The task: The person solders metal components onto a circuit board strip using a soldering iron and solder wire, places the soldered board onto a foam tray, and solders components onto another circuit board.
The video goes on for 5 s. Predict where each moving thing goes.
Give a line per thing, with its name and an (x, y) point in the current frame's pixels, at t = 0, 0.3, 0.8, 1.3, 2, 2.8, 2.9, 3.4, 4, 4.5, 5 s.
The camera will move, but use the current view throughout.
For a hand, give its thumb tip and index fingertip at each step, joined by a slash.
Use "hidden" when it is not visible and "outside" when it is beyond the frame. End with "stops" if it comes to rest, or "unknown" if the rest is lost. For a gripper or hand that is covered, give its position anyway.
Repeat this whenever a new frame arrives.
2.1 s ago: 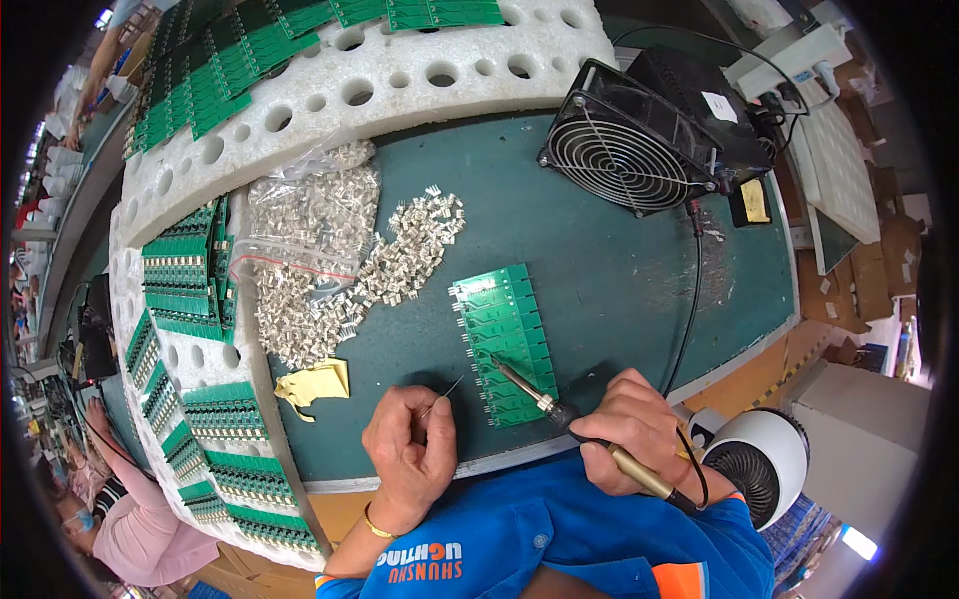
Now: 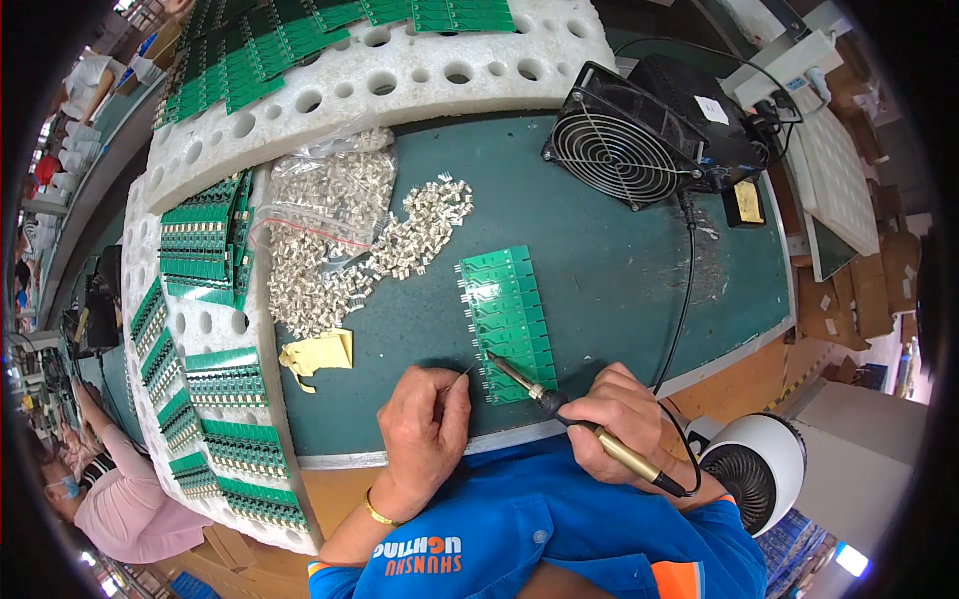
soldering iron: (580, 419) (580, 419) (578, 422) (575, 426) (568, 437) (564, 443) (564, 443) (570, 442) stops
right hand: (566, 424)/(568, 410) (565, 424)/(568, 409) (565, 425)/(566, 413) (561, 430)/(563, 417) (551, 445)/(552, 427) (547, 455)/(551, 435) (548, 456)/(552, 435) (555, 452)/(556, 434) (562, 449)/(562, 435) stops

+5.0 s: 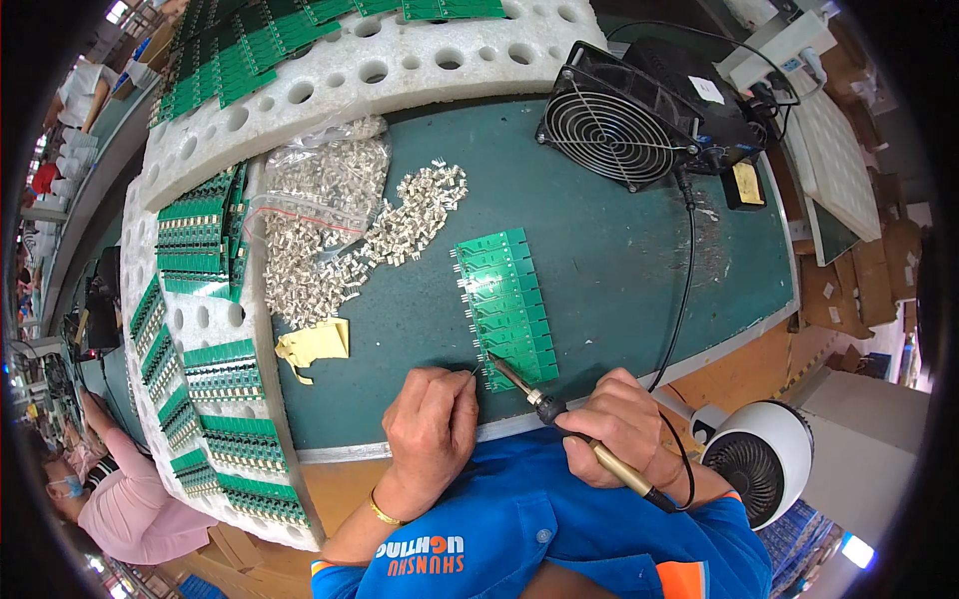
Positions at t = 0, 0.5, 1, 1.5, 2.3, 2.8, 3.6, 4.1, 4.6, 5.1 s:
soldering iron: (575, 427) (576, 429) (574, 435) (572, 441) (570, 444) (577, 435) (586, 419) (586, 420) (599, 417) (597, 424)
thin solder wire: (475, 371) (477, 372) (478, 375) (479, 376) (479, 375) (467, 370) (475, 365) (474, 362) (435, 375) (450, 382)
left hand: (467, 381)/(465, 380) (468, 383)/(468, 381) (471, 384)/(469, 383) (471, 384)/(470, 384) (471, 384)/(471, 381) (460, 379)/(456, 377) (465, 374)/(464, 370) (462, 371)/(461, 370) (431, 382)/(428, 383) (443, 391)/(441, 392)
right hand: (564, 433)/(565, 420) (564, 435)/(565, 421) (563, 441)/(562, 426) (558, 449)/(559, 431) (556, 450)/(555, 433) (563, 444)/(564, 427) (572, 426)/(572, 412) (573, 426)/(573, 413) (588, 427)/(588, 412) (593, 448)/(594, 415)

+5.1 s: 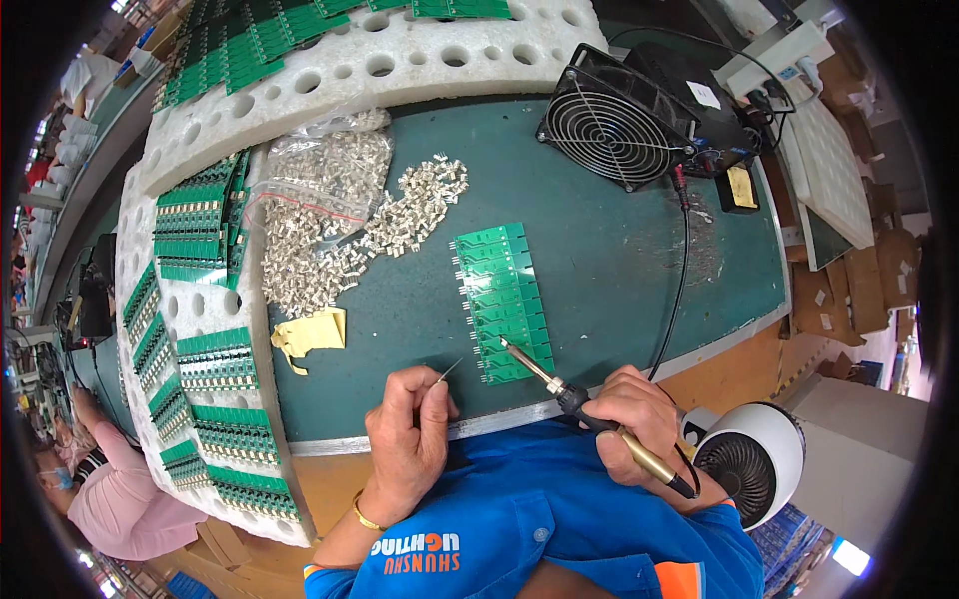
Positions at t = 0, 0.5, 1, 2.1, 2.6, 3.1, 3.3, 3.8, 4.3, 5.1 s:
soldering iron: (592, 416) (578, 399) (562, 403) (583, 427) (581, 429) (580, 428) (579, 429) (578, 431) (572, 438) (566, 447)
thin solder wire: (445, 374) (514, 428) (527, 429) (467, 385) (468, 384) (470, 385) stops
left hand: (438, 383)/(436, 384) (505, 432)/(516, 434) (521, 438)/(523, 424) (454, 400)/(453, 395) (455, 397)/(455, 393) (458, 397)/(457, 392) (459, 396)/(459, 393) (462, 394)/(462, 391) stops
right hand: (588, 440)/(589, 408) (564, 451)/(565, 398) (532, 424)/(549, 399) (567, 436)/(571, 423) (565, 433)/(568, 423) (563, 433)/(564, 424) (563, 432)/(564, 423) (562, 432)/(563, 425) (555, 445)/(557, 430) (541, 471)/(550, 444)

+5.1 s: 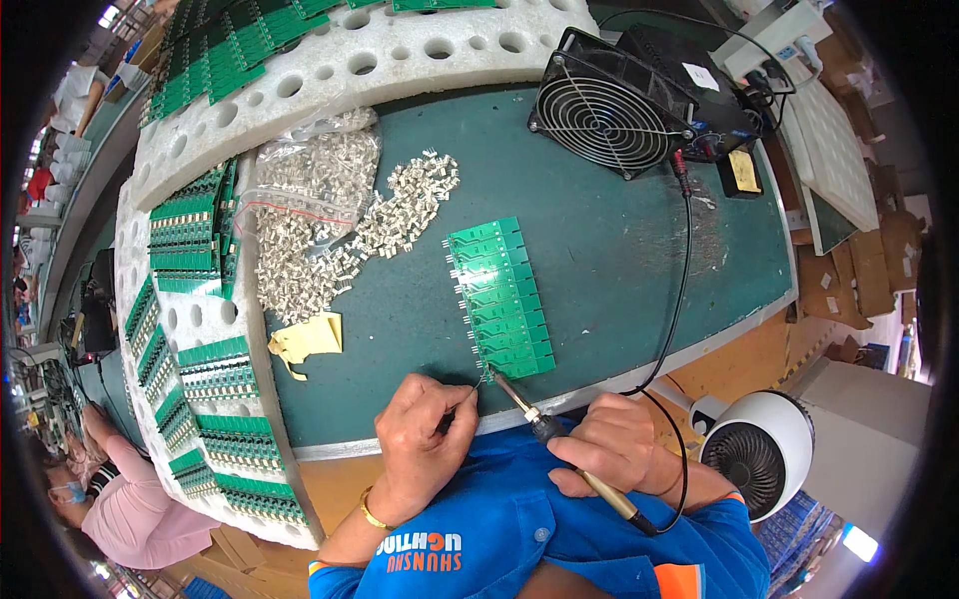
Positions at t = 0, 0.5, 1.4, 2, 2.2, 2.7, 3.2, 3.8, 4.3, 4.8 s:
right hand: (545, 470)/(553, 444) (541, 470)/(551, 446) (567, 449)/(568, 441) (567, 445)/(566, 438) (566, 445)/(566, 438) (566, 449)/(565, 440) (566, 447)/(565, 440) (555, 463)/(559, 451) (553, 464)/(557, 457) (567, 460)/(567, 453)

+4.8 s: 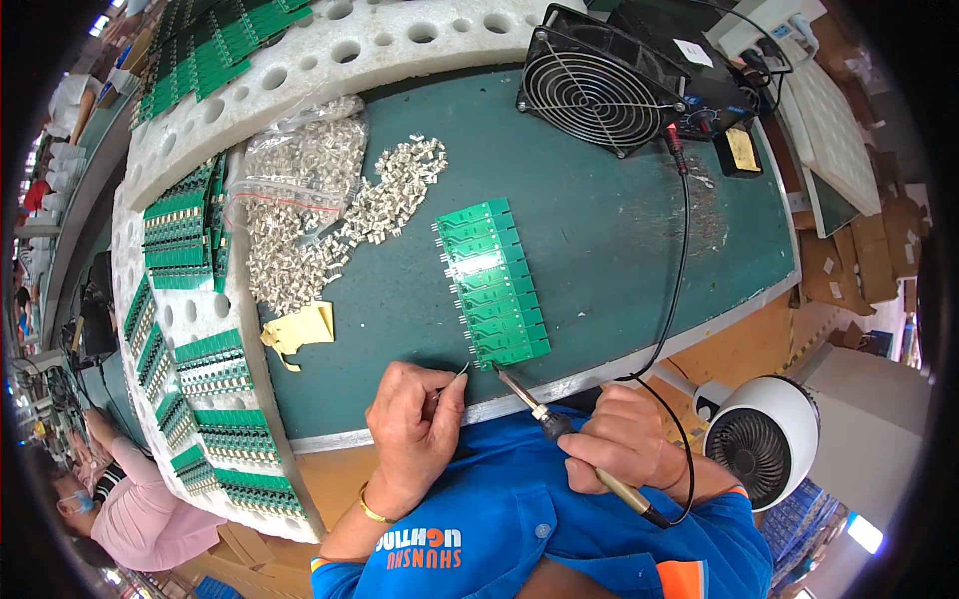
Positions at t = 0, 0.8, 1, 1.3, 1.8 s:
soldering iron: (578, 445) (571, 444) (571, 445) (571, 446) (595, 434)
thin solder wire: (462, 373) (481, 376) (481, 377) (480, 377) (445, 379)

